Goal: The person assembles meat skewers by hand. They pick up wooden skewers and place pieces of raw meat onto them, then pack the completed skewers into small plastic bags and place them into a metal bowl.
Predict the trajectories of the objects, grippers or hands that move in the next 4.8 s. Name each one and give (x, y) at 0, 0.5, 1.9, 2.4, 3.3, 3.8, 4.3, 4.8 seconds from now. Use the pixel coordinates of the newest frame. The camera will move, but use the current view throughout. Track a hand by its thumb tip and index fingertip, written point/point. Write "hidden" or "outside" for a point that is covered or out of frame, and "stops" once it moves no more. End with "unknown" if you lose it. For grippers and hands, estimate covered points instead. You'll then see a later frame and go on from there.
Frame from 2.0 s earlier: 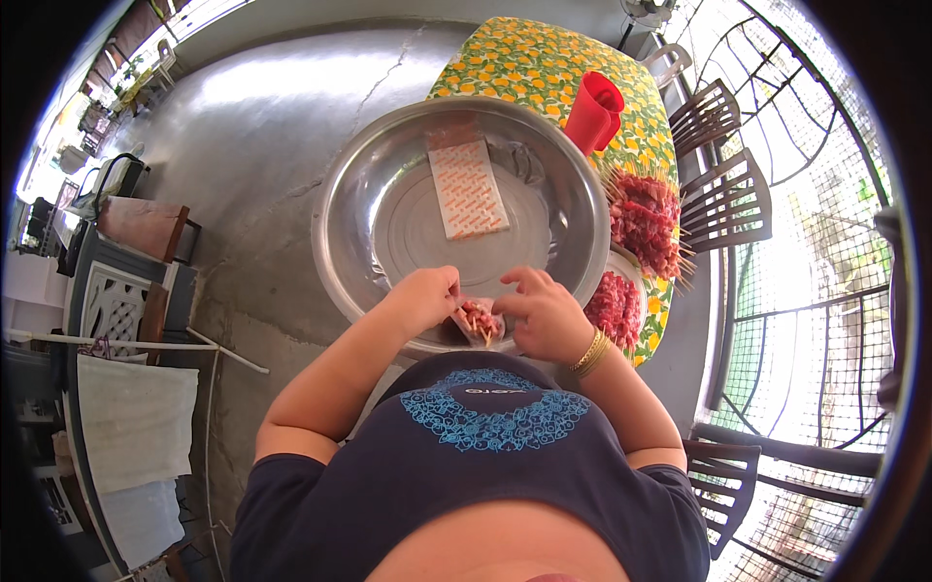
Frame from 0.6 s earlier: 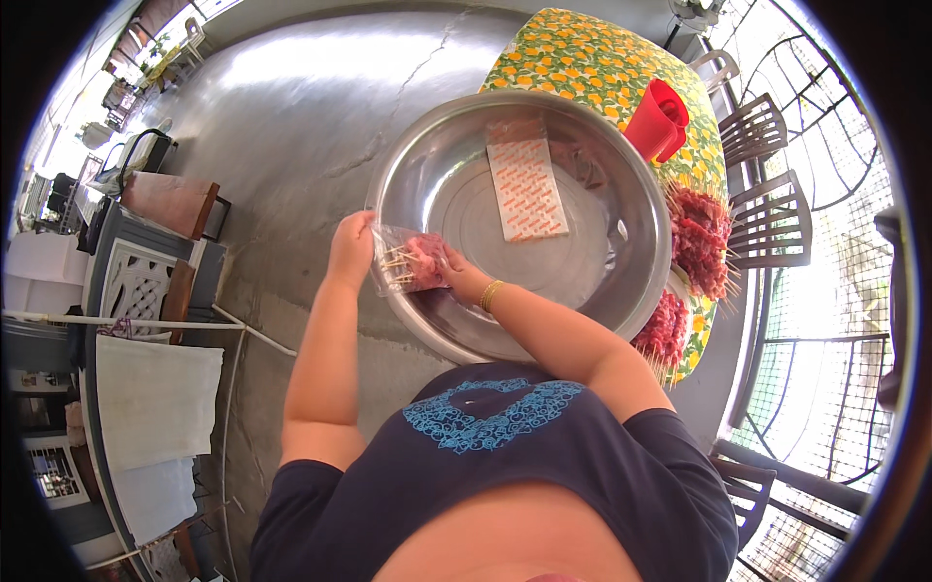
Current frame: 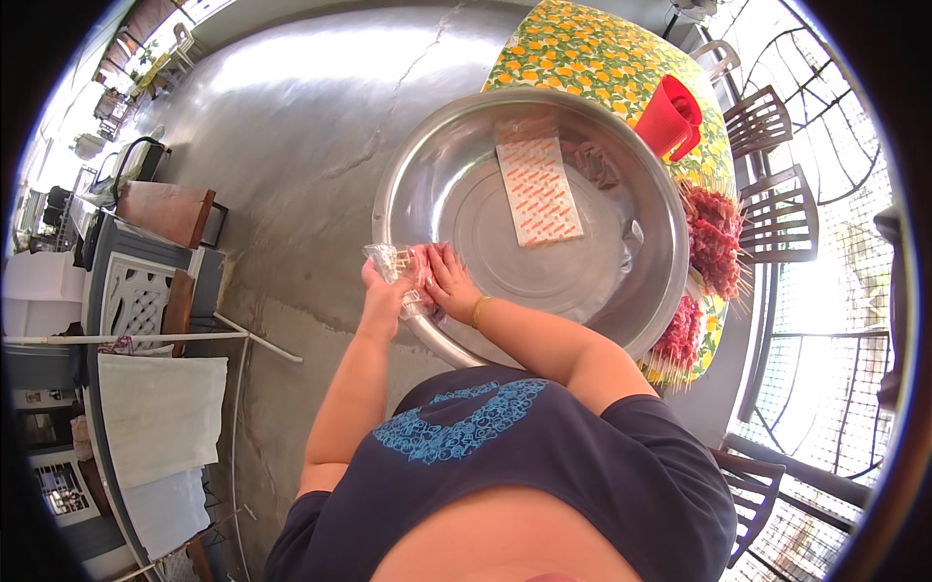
large metal bowl: (530, 230) (530, 230) (534, 235) (485, 168) (541, 179) (543, 176) (538, 182) (536, 172)
clear bag of meat skewers: (408, 276) (419, 277) (422, 276) (358, 194) (419, 169) (425, 157) (440, 143) (442, 141)
orange-and-white pack of plastic bags: (539, 188) (539, 188) (539, 188) (539, 188) (539, 188) (539, 188) (539, 188) (549, 139)
left hand: (405, 262)/(390, 259) (392, 281)/(389, 274) (391, 282)/(377, 253) (323, 204)/(331, 183) (386, 151)/(389, 125) (402, 129)/(409, 103) (412, 107)/(431, 87) (426, 103)/(408, 82)
right hand: (427, 280)/(432, 248) (440, 251)/(432, 238) (612, 341)/(622, 339) (524, 260)/(549, 270) (590, 283)/(596, 294) (613, 267)/(621, 274) (558, 143)/(554, 126) (555, 105)/(552, 99)

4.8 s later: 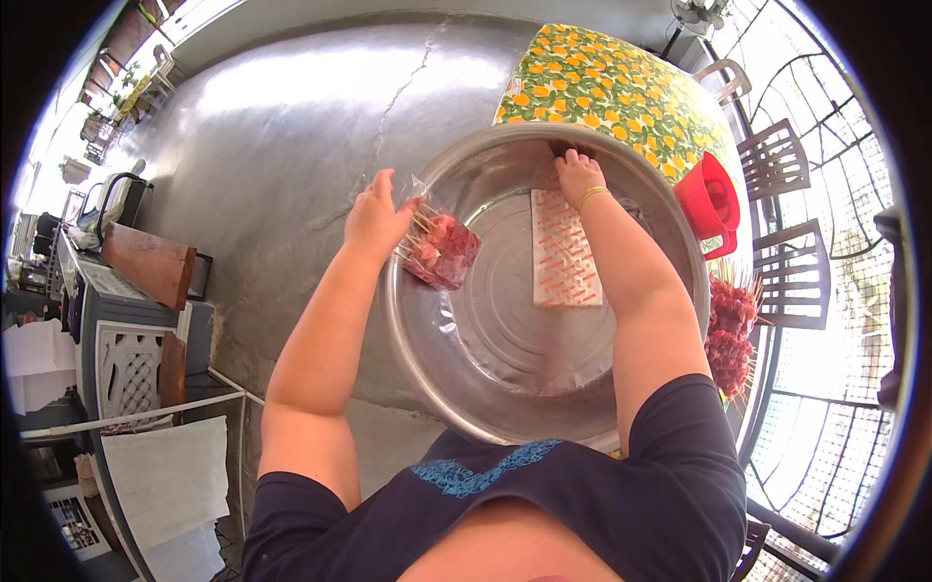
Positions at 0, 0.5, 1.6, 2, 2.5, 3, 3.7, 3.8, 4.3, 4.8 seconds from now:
orange-and-white pack of plastic bags: (564, 247) (573, 288) (605, 365) (575, 239) stops
clear plastic bag: hidden hidden (738, 410) (725, 372) (651, 348) (587, 387) (609, 380) (594, 349) (603, 348) (622, 379)
left hand: (414, 203)/(390, 172) (523, 274)/(517, 244) (580, 360)/(596, 347) (647, 284)/(640, 279) (570, 330)/(571, 325) (579, 376)/(579, 375) (596, 373)/(593, 368) (609, 383)/(605, 377) (582, 351)/(600, 343) (598, 349)/(603, 332)
right hand: (567, 180)/(564, 170) (581, 264)/(580, 266) (792, 401)/(786, 398) (784, 377)/(773, 376) (709, 350)/(720, 343) (598, 393)/(600, 389) (626, 396)/(634, 384) (631, 385)/(641, 372) (612, 377)/(612, 364) (656, 383)/(641, 396)

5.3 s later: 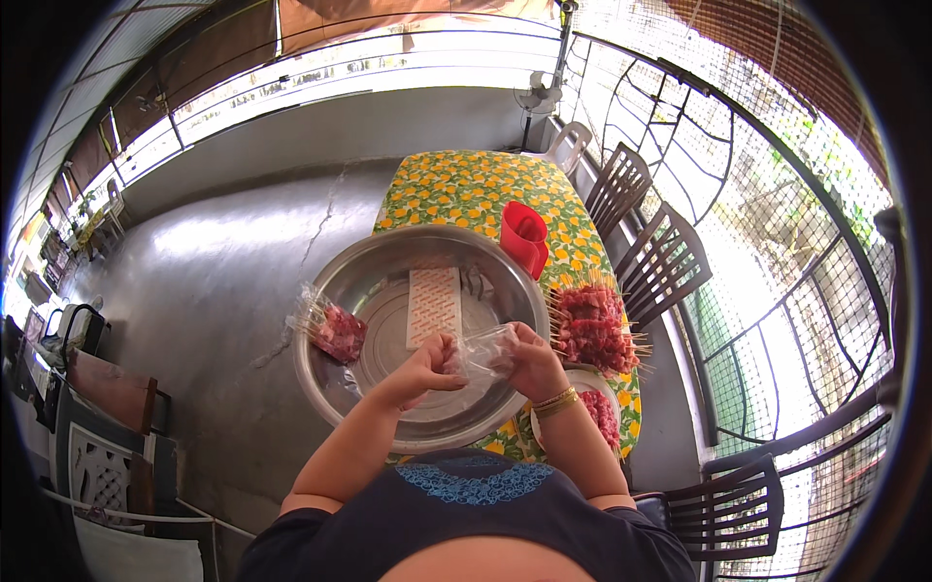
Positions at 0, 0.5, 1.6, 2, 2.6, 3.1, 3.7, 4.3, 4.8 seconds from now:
clear plastic bag: (479, 354) (473, 316) (468, 356) (450, 376) (475, 386) (475, 396) (472, 361) (440, 330) (428, 356)
raw meat skewers: hidden hidden hidden hidden hidden (599, 423) (570, 382) (454, 334) (428, 353)
left hand: (455, 365)/(453, 351) (456, 372)/(466, 366) (455, 385)/(472, 365) (423, 378)/(444, 361) (448, 387)/(467, 373) (453, 394)/(470, 385) (449, 363)/(462, 347) (440, 368)/(451, 348) (422, 381)/(430, 374)
right hand: (504, 344)/(501, 337) (513, 333)/(523, 311) (447, 386)/(438, 374) (476, 417)/(466, 398) (583, 453)/(589, 457) (582, 457)/(582, 463) (589, 428)/(585, 428) (472, 370)/(471, 365) (459, 363)/(465, 369)

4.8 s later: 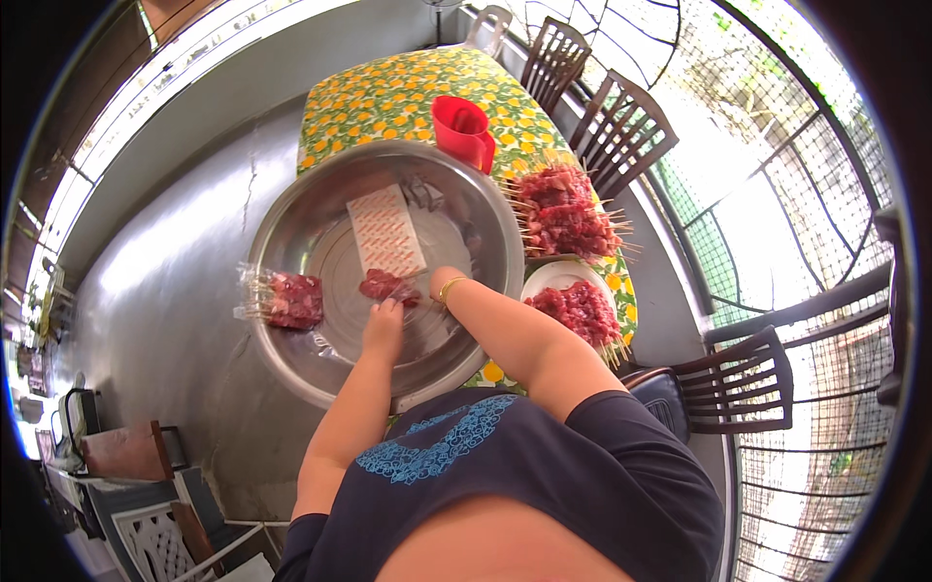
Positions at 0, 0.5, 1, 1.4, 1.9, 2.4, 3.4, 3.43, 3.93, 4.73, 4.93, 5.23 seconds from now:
clear plastic bag: (393, 291) (392, 295) (390, 296) (391, 297) (398, 301) (415, 287) (382, 289) stops
raw meat skewers: hidden hidden hidden hidden (569, 206) (454, 306) (387, 288) (388, 289) hidden hidden hidden hidden
left hand: (396, 320)/(401, 309) (398, 334)/(401, 331) (389, 338)/(394, 332) (392, 338)/(396, 335) (391, 310)/(395, 297) (401, 288)/(409, 276) (405, 308)/(406, 293) (405, 310)/(407, 295) (403, 312)/(396, 305) (392, 324)/(391, 319) (394, 319)/(392, 315) (397, 319)/(394, 316)
right hand: (428, 286)/(437, 290) (599, 203)/(597, 202) (603, 204)/(601, 205) (587, 179)/(588, 177) (596, 196)/(594, 195) (509, 308)/(502, 315) (422, 304)/(424, 308) (424, 310)/(426, 314) (466, 244)/(460, 243) (612, 226)/(607, 223) (612, 230)/(610, 224) (618, 230)/(615, 228)

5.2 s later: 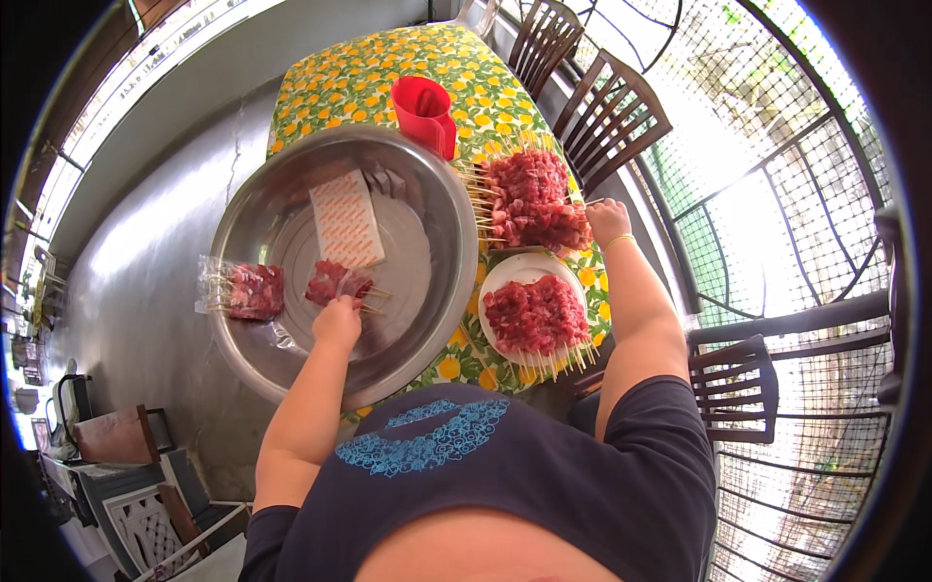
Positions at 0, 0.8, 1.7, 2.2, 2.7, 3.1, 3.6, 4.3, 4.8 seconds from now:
raw meat skewers: (546, 215) (568, 230) (383, 293) (354, 281) (351, 291) hidden hidden hidden hidden
right hand: (596, 221)/(594, 219) (600, 243)/(603, 250) (432, 291)/(427, 297) (397, 296)/(397, 299) (390, 313)/(403, 316) (526, 186)/(523, 185) (598, 216)/(595, 212) (601, 237)/(601, 236) (596, 245)/(593, 239)

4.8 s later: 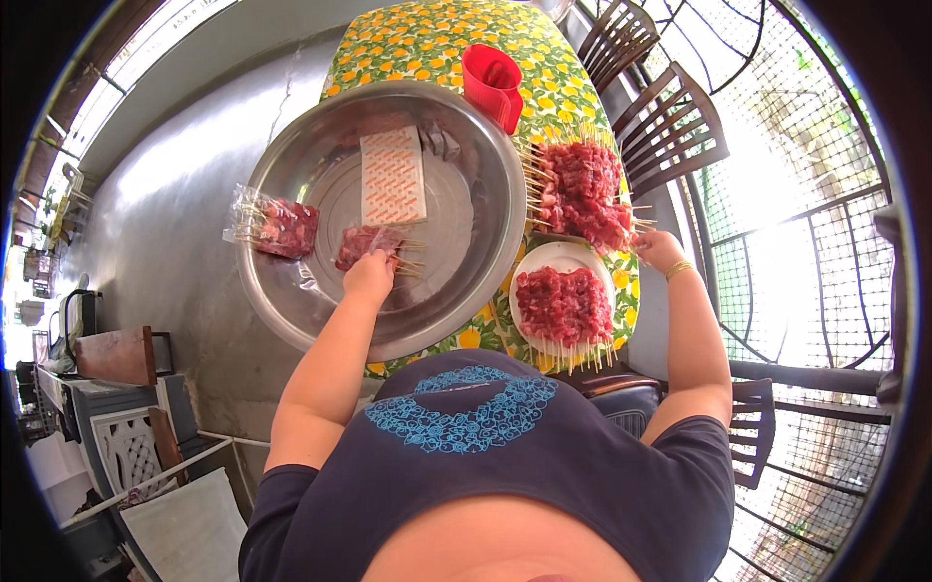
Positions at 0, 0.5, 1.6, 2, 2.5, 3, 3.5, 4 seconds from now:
clear plastic bag: (370, 246) (371, 248) (364, 250) (368, 251) (369, 255) (396, 283) (412, 307) (420, 306)
raw meat skewers: (603, 226) (594, 215) (372, 244) (373, 243) hidden hidden hidden hidden
left hand: (390, 263)/(382, 262) (386, 261)/(379, 264) (387, 267)/(389, 263) (390, 276)/(393, 270) (402, 278)/(401, 275) (358, 286)/(356, 285) (393, 300)/(399, 292) (413, 314)/(408, 310)
right hand: (636, 250)/(634, 244) (623, 255)/(621, 257) (412, 261)/(411, 260) (414, 251)/(422, 255) (406, 246)/(403, 236) (421, 255)/(414, 253) (430, 297)/(430, 298) (433, 293)/(436, 287)

